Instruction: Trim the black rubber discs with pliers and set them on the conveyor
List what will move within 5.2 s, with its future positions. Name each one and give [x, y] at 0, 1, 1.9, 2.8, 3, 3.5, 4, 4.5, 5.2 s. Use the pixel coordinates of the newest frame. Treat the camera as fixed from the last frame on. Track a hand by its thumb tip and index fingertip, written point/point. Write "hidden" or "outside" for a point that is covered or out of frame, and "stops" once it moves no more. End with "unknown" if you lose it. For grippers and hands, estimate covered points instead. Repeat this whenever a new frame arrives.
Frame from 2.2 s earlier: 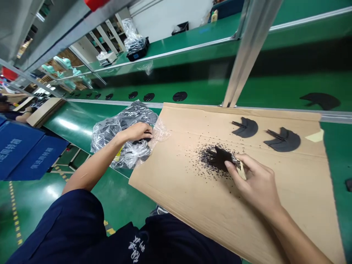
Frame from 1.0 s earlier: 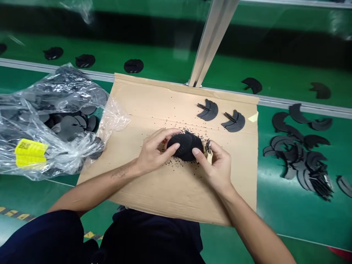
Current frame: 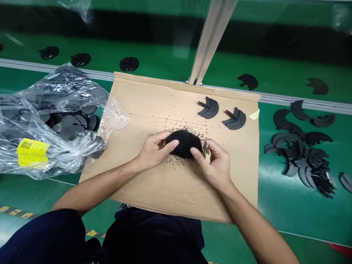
cream-handled pliers: [206, 151] [201, 161] [199, 157] [201, 163] [199, 164] [198, 148] [193, 147] [193, 143] [197, 147]
black rubber disc: [178, 142] [175, 154] [176, 150] [174, 164] [170, 169] [174, 143] [175, 152] [170, 142] [173, 141]
notched black rubber piece: [193, 145] [186, 156] [185, 152] [184, 162] [181, 167] [185, 143] [184, 153] [181, 143] [182, 144]
left hand: [180, 139]/[182, 139] [182, 156]/[190, 146] [183, 153]/[184, 146] [183, 161]/[184, 158] [183, 164]/[185, 164] [179, 147]/[185, 139] [183, 156]/[192, 149] [178, 145]/[180, 133] [178, 145]/[183, 137]
right hand: [190, 146]/[195, 148] [188, 156]/[187, 155] [184, 155]/[186, 152] [185, 161]/[185, 156] [182, 164]/[184, 160] [193, 146]/[193, 141] [190, 151]/[186, 137] [192, 150]/[193, 131] [191, 155]/[194, 135]

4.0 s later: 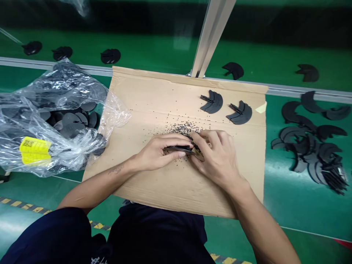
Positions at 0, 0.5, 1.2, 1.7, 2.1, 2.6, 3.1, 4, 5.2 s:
cream-handled pliers: [196, 144] [196, 139] [200, 144] [200, 143] [200, 145] [200, 140] [193, 156] [201, 148] [208, 137]
black rubber disc: [178, 149] [172, 139] [175, 138] [176, 141] [176, 143] [176, 141] [173, 135] [178, 146] [173, 128]
notched black rubber piece: [187, 150] [183, 140] [185, 141] [185, 144] [184, 145] [185, 142] [186, 135] [188, 150] [186, 127]
left hand: [186, 153]/[195, 146] [181, 142]/[183, 130] [181, 142]/[185, 133] [180, 144]/[187, 137] [180, 145]/[187, 138] [181, 145]/[190, 134] [179, 136]/[173, 128] [174, 144]/[187, 141] [174, 125]/[181, 122]
right hand: [194, 148]/[189, 133] [195, 147]/[196, 127] [195, 152]/[197, 131] [198, 148]/[197, 132] [198, 148]/[198, 135] [198, 143]/[200, 131] [190, 158]/[188, 144] [199, 151]/[199, 136] [205, 139]/[209, 128]

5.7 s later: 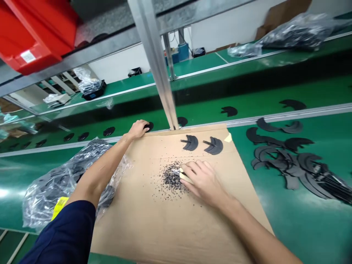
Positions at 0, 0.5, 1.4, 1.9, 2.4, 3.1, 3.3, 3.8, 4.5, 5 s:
cream-handled pliers: [181, 173] [183, 173] [188, 165] [192, 162] [187, 168] [187, 169] [187, 169] [183, 176] [183, 184] [183, 188]
black rubber disc: [148, 126] [137, 128] stops
notched black rubber piece: [150, 126] [137, 127] stops
black rubber disc: hidden hidden hidden [112, 157] [164, 175] [165, 176] [165, 176] [170, 184] [165, 181] [161, 183]
notched black rubber piece: [182, 121] [165, 125] [173, 172] [177, 170] [176, 177] [175, 175] [176, 175] [176, 183] [172, 180] [169, 183]
left hand: [152, 126]/[152, 125] [171, 120]/[169, 118] [112, 168]/[116, 170] [112, 158]/[112, 157] [167, 171]/[167, 163] [167, 172]/[169, 163] [167, 172]/[171, 163] [172, 184]/[176, 170] [169, 181]/[171, 173] [167, 184]/[169, 175]
right hand: [181, 177]/[181, 168] [179, 179]/[182, 169] [175, 169]/[181, 169] [177, 167]/[185, 167] [173, 175]/[180, 169] [173, 174]/[178, 169] [173, 175]/[178, 169] [173, 178]/[175, 175] [176, 181]/[172, 179] [175, 185]/[171, 183]

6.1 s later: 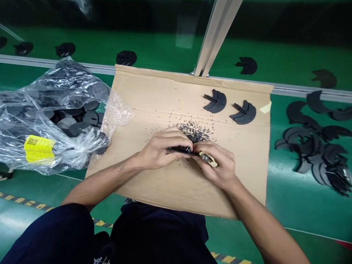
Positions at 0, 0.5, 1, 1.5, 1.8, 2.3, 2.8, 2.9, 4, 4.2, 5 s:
cream-handled pliers: [207, 158] [214, 164] [213, 169] [217, 166] [204, 147] [204, 148] [202, 148] [201, 148] [215, 149] [201, 166] [205, 150]
black rubber disc: [179, 149] [181, 156] [182, 166] [183, 153] [180, 144] [180, 147] [180, 146] [180, 147] [183, 142] [184, 147] [184, 153]
notched black rubber piece: [192, 153] [193, 155] [192, 164] [195, 155] [190, 145] [190, 148] [190, 147] [189, 148] [195, 144] [193, 146] [195, 155]
left hand: [194, 156]/[193, 152] [190, 152]/[193, 150] [192, 164]/[194, 163] [190, 167]/[200, 147] [190, 149]/[194, 139] [190, 151]/[195, 142] [191, 154]/[194, 144] [190, 153]/[193, 143] [188, 145]/[185, 139] [181, 142]/[193, 139] [185, 150]/[197, 146]
right hand: [195, 154]/[193, 154] [198, 156]/[194, 154] [197, 159]/[193, 157] [199, 155]/[199, 152] [201, 145]/[198, 137] [205, 142]/[200, 138] [210, 141]/[204, 144] [209, 141]/[204, 145] [198, 146]/[199, 143] [198, 154]/[194, 152] [211, 141]/[203, 138]

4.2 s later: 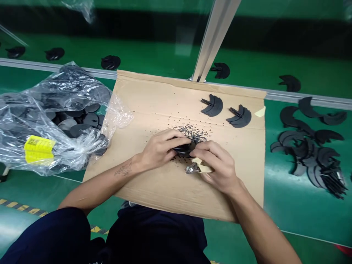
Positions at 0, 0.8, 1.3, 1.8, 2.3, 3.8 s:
cream-handled pliers: [197, 166] [202, 151] [199, 153] [202, 146] [202, 145] [198, 147]
black rubber disc: [182, 149] [182, 155] [181, 155] [183, 155] [183, 156] [146, 60]
notched black rubber piece: [190, 147] [193, 157] [192, 157] [195, 155] [195, 156] [150, 60]
notched black rubber piece: [222, 70] [222, 70] [222, 70] [222, 70] [222, 70] [187, 73]
left hand: [179, 144]/[190, 141] [183, 151]/[194, 147] [184, 156]/[191, 148] [185, 154]/[191, 147] [180, 150]/[191, 145] [199, 53]/[194, 50]
right hand: [195, 155]/[191, 153] [207, 143]/[200, 140] [202, 140]/[200, 141] [207, 137]/[203, 133] [207, 139]/[199, 133] [210, 147]/[202, 140]

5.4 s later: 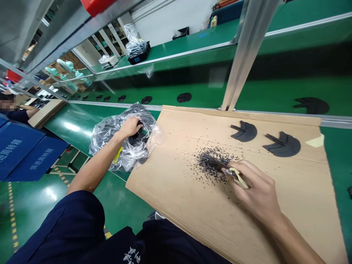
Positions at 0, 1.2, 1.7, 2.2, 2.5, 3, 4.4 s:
cream-handled pliers: [237, 177] [235, 173] [232, 174] [229, 176] [226, 188] [223, 190] [232, 184]
black rubber disc: [139, 127] [203, 165] [212, 172] [203, 163] [205, 170] [203, 172] [202, 171]
notched black rubber piece: [216, 164] [218, 172] [226, 174] [222, 170] [216, 175] [214, 178] [216, 175]
left hand: [141, 125]/[141, 122] [206, 165]/[213, 157] [208, 169]/[219, 166] [210, 166]/[215, 162] [209, 174]/[217, 165] [207, 176]/[215, 170] [210, 178]/[216, 166]
right hand: [227, 170]/[225, 169] [216, 168]/[229, 180] unknown

